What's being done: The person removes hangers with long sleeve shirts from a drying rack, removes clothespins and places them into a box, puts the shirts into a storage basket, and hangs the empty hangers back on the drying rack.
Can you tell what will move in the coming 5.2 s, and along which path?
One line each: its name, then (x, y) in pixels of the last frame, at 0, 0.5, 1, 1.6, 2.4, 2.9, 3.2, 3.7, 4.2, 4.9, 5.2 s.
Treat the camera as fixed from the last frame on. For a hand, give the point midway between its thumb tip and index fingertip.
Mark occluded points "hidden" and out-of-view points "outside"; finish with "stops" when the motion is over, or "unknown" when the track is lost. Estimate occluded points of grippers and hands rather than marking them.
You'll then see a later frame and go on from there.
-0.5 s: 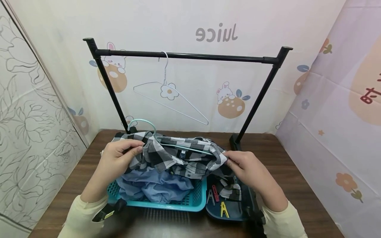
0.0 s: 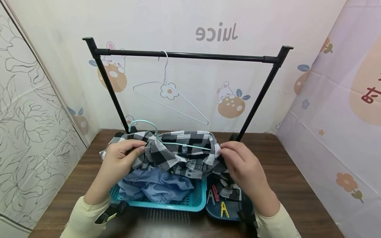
mint green wire hanger: (162, 142) (166, 146) (161, 144) (158, 137) (158, 136) (157, 134) (157, 134) (157, 133) (160, 132) stops
left hand: (150, 149) (151, 151) (148, 147) (143, 140) (145, 140) (146, 141) (147, 141) stops
right hand: (226, 153) (212, 158) (223, 159) (226, 155) (227, 155) (232, 149) (232, 148) (230, 150) (222, 156) (213, 166) (216, 168)

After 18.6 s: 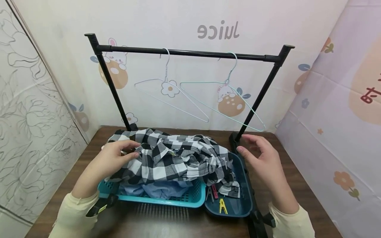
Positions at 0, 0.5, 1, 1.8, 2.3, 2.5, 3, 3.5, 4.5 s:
black and white plaid shirt: (171, 159) (171, 158) (172, 159) (172, 159) (172, 156) (173, 152) (162, 143) (159, 152) (161, 154)
left hand: (144, 151) (137, 157) (140, 159) (146, 166) (144, 158) (140, 148) (136, 123) (152, 137) (151, 167)
right hand: (246, 142) (233, 151) (228, 159) (216, 161) (220, 152) (219, 144) (189, 132) (168, 135) (170, 170)

